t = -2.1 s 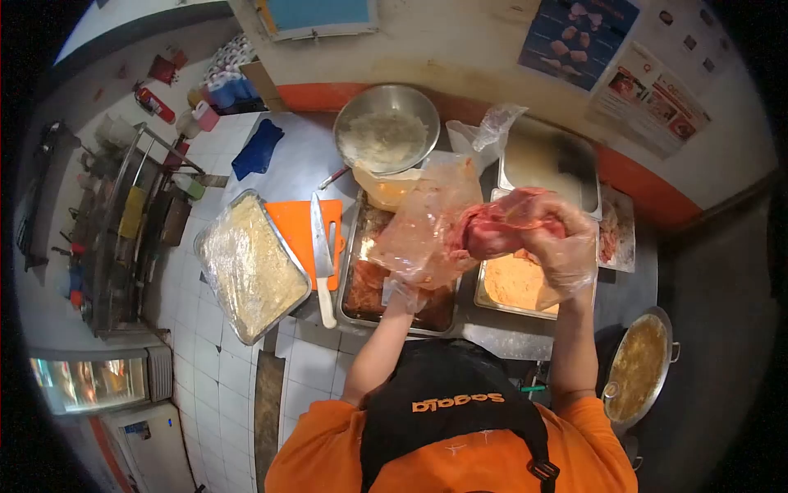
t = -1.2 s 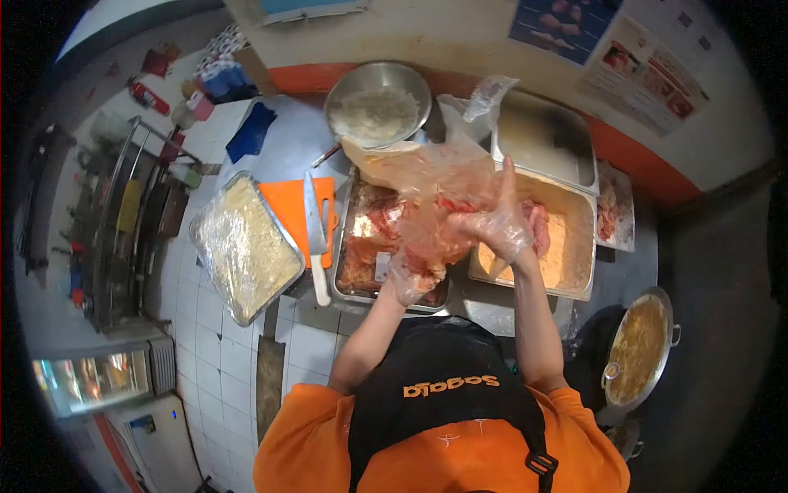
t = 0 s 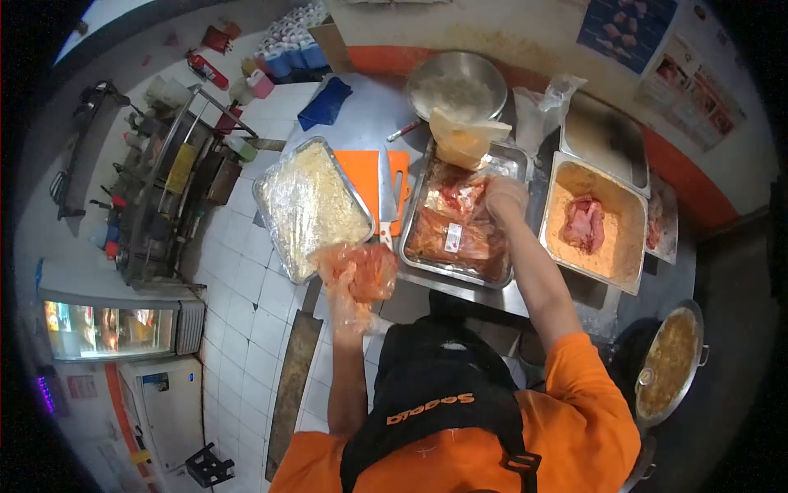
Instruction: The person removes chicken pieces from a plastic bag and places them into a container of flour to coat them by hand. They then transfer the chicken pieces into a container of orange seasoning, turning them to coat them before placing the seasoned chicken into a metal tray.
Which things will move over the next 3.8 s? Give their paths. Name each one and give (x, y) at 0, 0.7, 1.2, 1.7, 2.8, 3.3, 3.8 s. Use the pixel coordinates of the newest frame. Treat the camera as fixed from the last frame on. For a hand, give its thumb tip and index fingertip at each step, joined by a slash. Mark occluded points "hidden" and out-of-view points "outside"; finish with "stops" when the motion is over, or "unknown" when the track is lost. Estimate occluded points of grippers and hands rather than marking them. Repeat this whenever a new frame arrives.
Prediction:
clear stained plastic bag: (359, 269) (393, 269) (460, 203) (235, 144) (302, 187) (302, 187) hidden
crumpled red-stained plastic bag: (468, 197) (473, 180) (468, 214) (230, 150) (291, 178) hidden hidden
left hand: (353, 268)/(341, 251) (382, 269)/(380, 256) (458, 208)/(457, 189) (203, 154)/(204, 145) (279, 193)/(284, 194) (222, 173)/(233, 164) (375, 194)/(385, 177)
right hand: (491, 193)/(498, 186) (464, 186)/(464, 184) (457, 251)/(448, 215) (423, 234)/(429, 225) (384, 257)/(398, 259) (403, 243)/(412, 241) (476, 257)/(493, 231)

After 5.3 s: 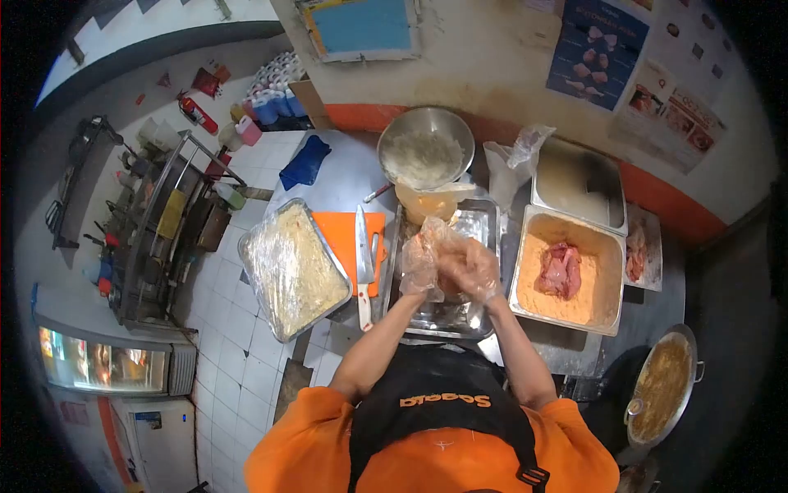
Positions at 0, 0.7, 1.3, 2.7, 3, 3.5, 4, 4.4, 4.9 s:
left hand: (430, 231)/(433, 238) (443, 227)/(442, 238) (453, 259)/(465, 254) (439, 278)/(447, 249) (449, 278)/(448, 255) (445, 271)/(450, 259) (453, 286)/(446, 256) (449, 269)/(444, 263) (463, 283)/(464, 241)
right hand: (447, 258)/(452, 250) (452, 256)/(456, 253) (458, 227)/(448, 220) (451, 282)/(447, 266) (458, 274)/(453, 257) (450, 260)/(452, 244) (459, 265)/(457, 250) (450, 268)/(462, 249) (469, 252)/(484, 248)

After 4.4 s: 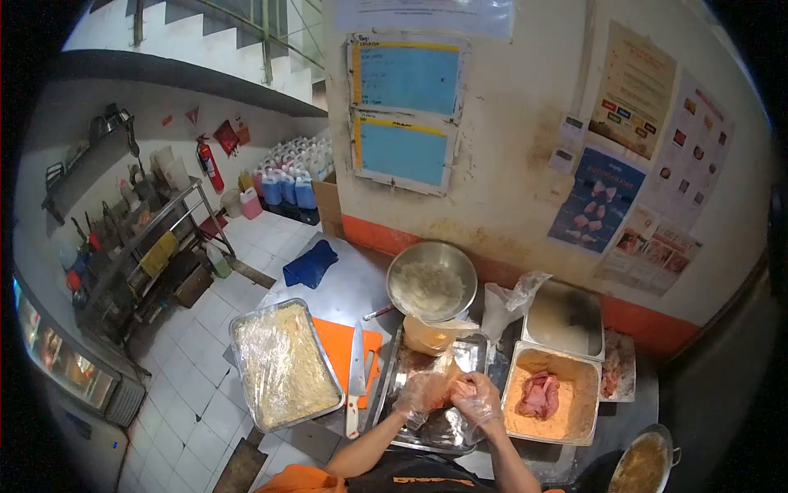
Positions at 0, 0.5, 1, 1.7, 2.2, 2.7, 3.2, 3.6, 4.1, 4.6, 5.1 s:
labelled plastic chicken bag: (443, 389) (450, 387) (449, 384) (439, 372) (434, 376) (432, 384) (434, 378) (429, 384) (442, 385) stops
handful of raw chicken pieces: hidden hidden (467, 388) (465, 385) (462, 379) (445, 376) (460, 369) (483, 370) (579, 366) (573, 393) (550, 420)
left hand: (442, 393)/(438, 387) (461, 407)/(465, 373) (451, 399)/(451, 379) (435, 376)/(436, 360) (422, 365)/(436, 363) (421, 366)/(433, 363) (421, 367)/(425, 364) (429, 377)/(432, 367) (429, 383)/(431, 369) (434, 385)/(437, 370) (438, 388)/(439, 369)
right hand: (451, 394)/(463, 379) (466, 381)/(479, 378) (464, 390)/(469, 382) (459, 388)/(472, 377) (459, 386)/(470, 374) (431, 388)/(445, 366) (445, 382)/(456, 357) (467, 382)/(477, 359) (568, 380)/(581, 351) (588, 373)/(587, 362) (457, 407)/(459, 384)

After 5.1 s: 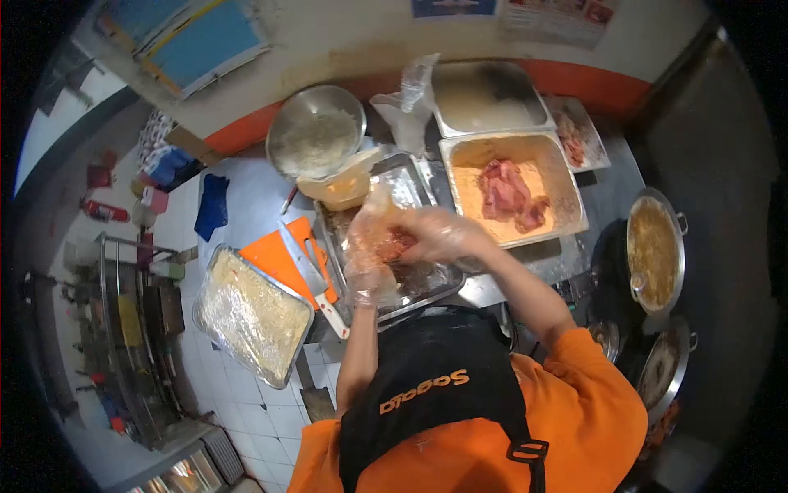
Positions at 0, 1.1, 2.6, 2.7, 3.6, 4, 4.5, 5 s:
labelled plastic chicken bag: (382, 237) (383, 234) (395, 227) (374, 222) (388, 220) (393, 231) (393, 227) (385, 219)
raw chicken piece: (399, 242) (481, 212) stops
raw chicken piece: hidden hidden (414, 225) (411, 221) hidden hidden hidden (435, 193)
left hand: (377, 242)/(366, 220) (410, 262)/(398, 245) (395, 239)/(387, 231) (392, 243)/(379, 227) (404, 238)/(391, 217) (392, 226)/(394, 221) (395, 244)/(385, 218) (409, 253)/(400, 215)
right hand: (406, 254)/(391, 227) (399, 246)/(394, 236) (408, 238)/(410, 223) (416, 234)/(412, 216) (403, 232)/(406, 218) (403, 232)/(406, 221) (401, 246)/(400, 219) (442, 202)/(450, 177)

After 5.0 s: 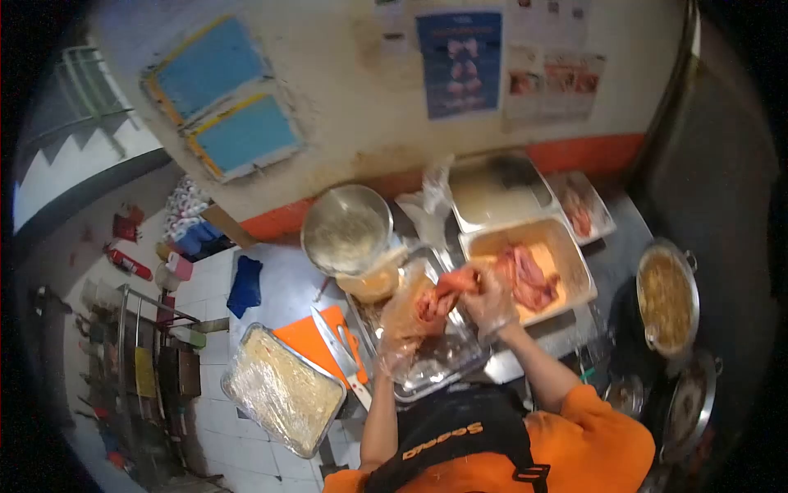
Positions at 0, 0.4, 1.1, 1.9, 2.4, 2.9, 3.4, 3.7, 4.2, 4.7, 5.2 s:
labelled plastic chicken bag: (415, 308) (423, 314) (429, 320) (411, 317) (427, 314) (406, 302) (426, 314) (410, 317) (416, 322) (409, 309) (413, 306)
raw chicken piece: (457, 283) (517, 247) (491, 271) (491, 271) (491, 271) (491, 271) (491, 271) (491, 271) (491, 271) hidden hidden
raw chicken piece: hidden hidden hidden hidden hidden hidden hidden hidden hidden (436, 305) (487, 293)
left hand: (437, 337)/(428, 305) (445, 339)/(438, 305) (452, 319)/(438, 292) (417, 334)/(411, 328) (406, 333)/(407, 323) (433, 336)/(409, 323) (412, 348)/(407, 328) (394, 348)/(392, 327) (387, 322)/(390, 308) (372, 320)/(382, 305) (374, 329)/(383, 316)
right hand: (464, 292)/(469, 270) (530, 258)/(537, 240) (478, 286)/(470, 275) (427, 321)/(426, 313) (442, 321)/(430, 307) (538, 270)/(540, 238) (443, 322)/(435, 313) (427, 314)/(420, 302) (431, 332)/(422, 317) (424, 319)/(428, 306) (480, 306)/(479, 292)

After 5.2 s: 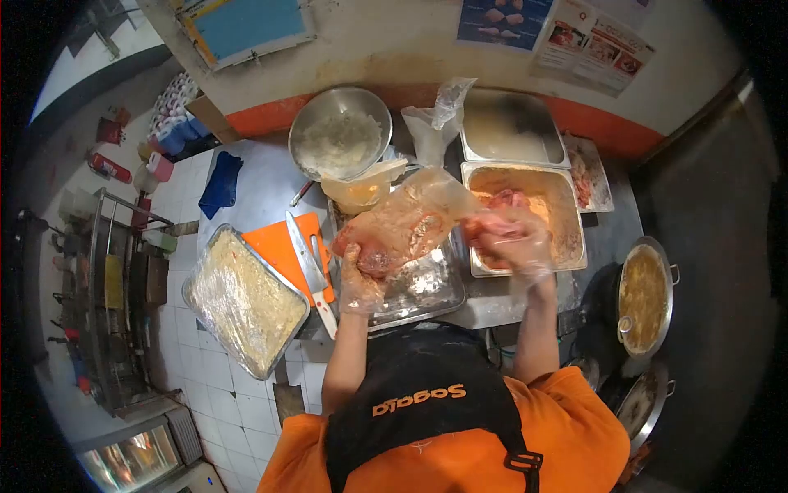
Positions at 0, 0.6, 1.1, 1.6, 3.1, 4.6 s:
labelled plastic chicken bag: (400, 226) (411, 231) (392, 238) (398, 233) (394, 235) (387, 302)
raw chicken piece: hidden hidden (394, 253) (426, 240) (425, 234) (558, 250)
left hand: (353, 244)/(364, 231) (358, 235)/(370, 224) (363, 234)/(363, 225) (355, 227)/(364, 219) (376, 242)/(367, 221) (383, 300)/(385, 279)
right hand: (480, 240)/(482, 224) (428, 243)/(435, 237) (393, 251)/(400, 227) (423, 249)/(422, 234) (426, 229)/(428, 225) (397, 297)/(388, 274)

